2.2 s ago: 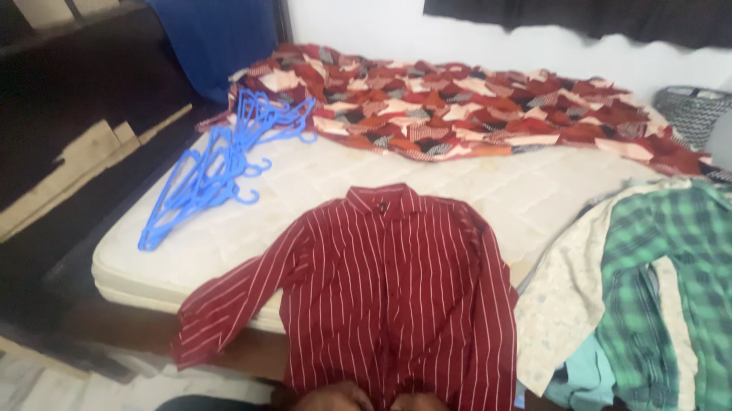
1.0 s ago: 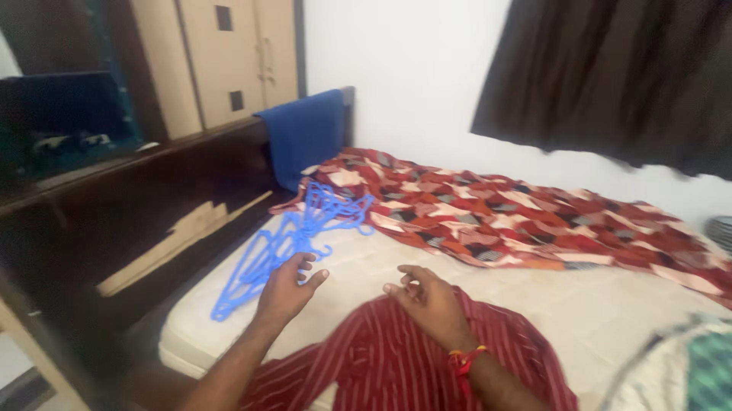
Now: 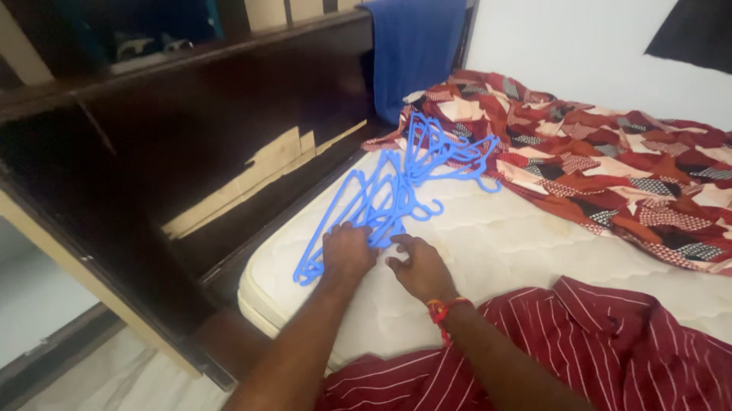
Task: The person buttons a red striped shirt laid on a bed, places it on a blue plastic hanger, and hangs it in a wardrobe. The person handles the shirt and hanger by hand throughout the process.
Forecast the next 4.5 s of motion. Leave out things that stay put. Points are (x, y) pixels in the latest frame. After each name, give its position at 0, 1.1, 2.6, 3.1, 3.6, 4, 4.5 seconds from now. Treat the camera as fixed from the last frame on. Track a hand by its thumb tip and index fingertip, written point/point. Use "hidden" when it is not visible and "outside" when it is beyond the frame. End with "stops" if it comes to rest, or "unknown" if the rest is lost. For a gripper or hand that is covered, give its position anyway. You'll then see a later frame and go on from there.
blue plastic hanger: (364, 242) (370, 233) outside outside outside outside (711, 402)
left hand: (379, 253)/(369, 236) (383, 233)/(363, 230) outside outside (706, 399)/outside (624, 404)/(659, 400) (604, 401)/(639, 394)
right hand: (389, 261)/(393, 239) (392, 240)/(385, 223) unknown

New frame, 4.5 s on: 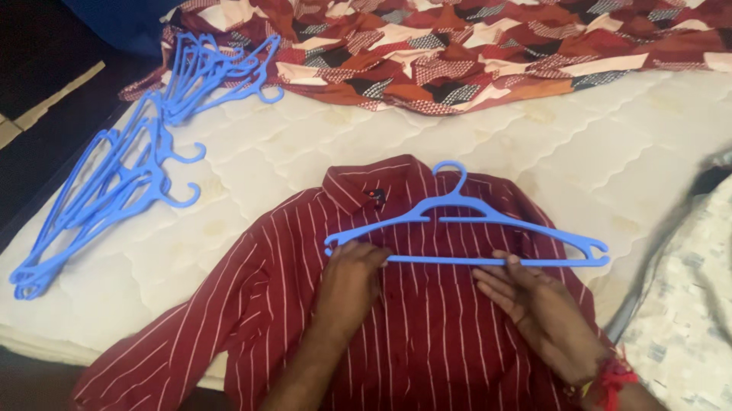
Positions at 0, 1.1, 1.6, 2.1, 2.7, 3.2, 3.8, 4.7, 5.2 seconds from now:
red striped shirt: (395, 314) (395, 314) (395, 314) (395, 314) (393, 297) (372, 290) (373, 295) (378, 289) (381, 290)
blue plastic hanger: (460, 231) (445, 230) (486, 210) (503, 209) (457, 223) (373, 197) (362, 196) (362, 180) (367, 185)
left hand: (366, 273)/(388, 254) (369, 254)/(392, 240) (371, 256)/(383, 239) (392, 258)/(377, 246) (359, 229)/(360, 209) (365, 231)/(365, 210) (342, 233)/(342, 227) (330, 220)/(329, 212) (330, 225)/(330, 216)
right hand: (514, 257)/(494, 256) (506, 282)/(524, 224) (555, 264)/(575, 211) (578, 259)/(602, 208) (531, 276)/(548, 220) (425, 234)/(433, 183) (415, 230)/(418, 179) (394, 222)/(405, 215) (486, 161)/(489, 154)

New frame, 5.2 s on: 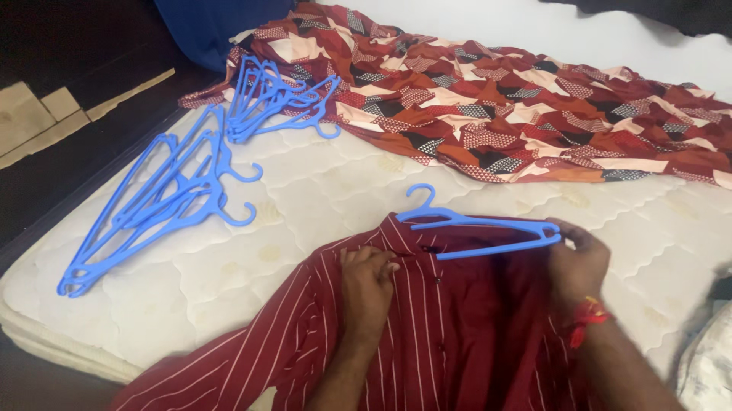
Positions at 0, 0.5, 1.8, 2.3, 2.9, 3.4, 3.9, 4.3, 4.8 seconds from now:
left hand: (395, 263)/(395, 254) (396, 267)/(399, 262) (405, 296)/(413, 241) (412, 271)/(404, 222) (430, 298)/(430, 291) stops
right hand: (549, 229)/(549, 222) (549, 212)/(546, 201) (440, 285)/(445, 247) (446, 281)/(449, 277) (451, 289)/(446, 284) (454, 292)/(453, 286) (446, 298)/(445, 289) stops

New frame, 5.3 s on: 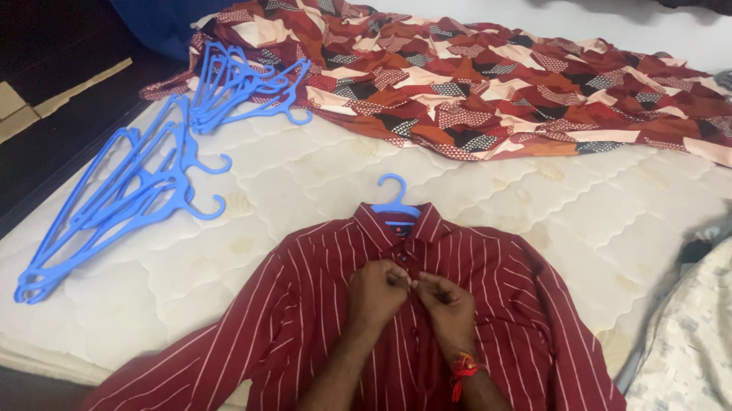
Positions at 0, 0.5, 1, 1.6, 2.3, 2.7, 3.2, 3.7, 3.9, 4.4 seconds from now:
left hand: (404, 277)/(403, 276) (407, 280)/(406, 274) (415, 281)/(406, 275) (409, 278)/(406, 281) (406, 277)/(402, 279) (408, 276)/(403, 275) (408, 283)/(403, 277) (401, 279)/(399, 275) (407, 280)/(399, 274) (402, 300)/(404, 295)
right hand: (420, 287)/(419, 273) (420, 288)/(420, 269) (416, 289)/(419, 268) (417, 289)/(418, 271) (411, 289)/(412, 282) (418, 286)/(414, 282) (423, 283)/(417, 282) (418, 283)/(413, 276) (414, 291)/(413, 276) (424, 331)/(434, 300)

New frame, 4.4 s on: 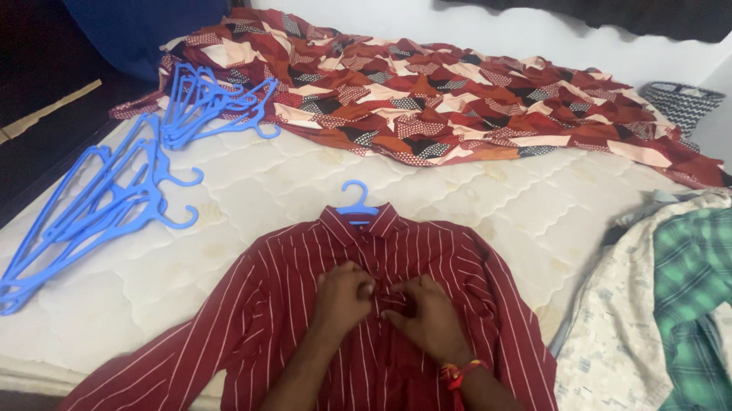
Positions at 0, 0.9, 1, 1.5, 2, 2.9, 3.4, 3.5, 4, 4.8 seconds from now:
red striped shirt: (377, 329) (382, 338) (378, 337) (381, 344) (382, 339) (384, 334) stops
left hand: (368, 291)/(370, 286) (372, 315)/(369, 306) (373, 319)/(367, 312) (384, 322)/(384, 319) (386, 317)/(387, 313) (383, 318)/(386, 313) (383, 318)/(387, 312) (384, 318)/(386, 312) (392, 312)/(385, 315) (388, 305)/(387, 307)
right hand: (387, 315)/(395, 287) (405, 286)/(405, 278) (398, 293)/(401, 286) (392, 313)/(393, 301) (395, 317)/(400, 303) (402, 315)/(400, 302) (403, 312)/(401, 304) (402, 313)/(400, 305) (392, 313)/(395, 308) (399, 309)/(400, 312)

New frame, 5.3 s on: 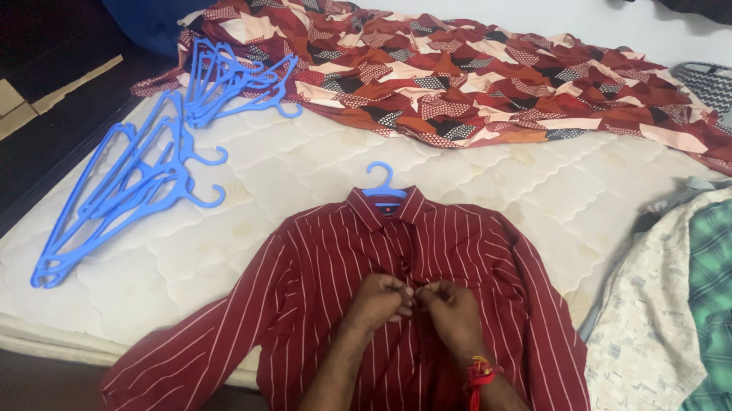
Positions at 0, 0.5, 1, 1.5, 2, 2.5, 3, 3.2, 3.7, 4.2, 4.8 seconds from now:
left hand: (411, 290)/(411, 292) (410, 292)/(410, 296) (409, 294)/(407, 293) (417, 317)/(412, 313) (427, 358)/(418, 329) (425, 367)/(418, 326) (425, 380)/(425, 363) (422, 374)/(419, 357) (419, 367)/(416, 363) stops
right hand: (423, 290)/(420, 291) (427, 292)/(420, 294) (429, 298)/(421, 297) (429, 337)/(430, 321) (445, 337)/(446, 333) (451, 349)/(443, 334) (444, 346)/(438, 324) (440, 349)/(435, 328) (437, 371)/(426, 348) (442, 360)/(426, 349) (431, 365)/(426, 352)

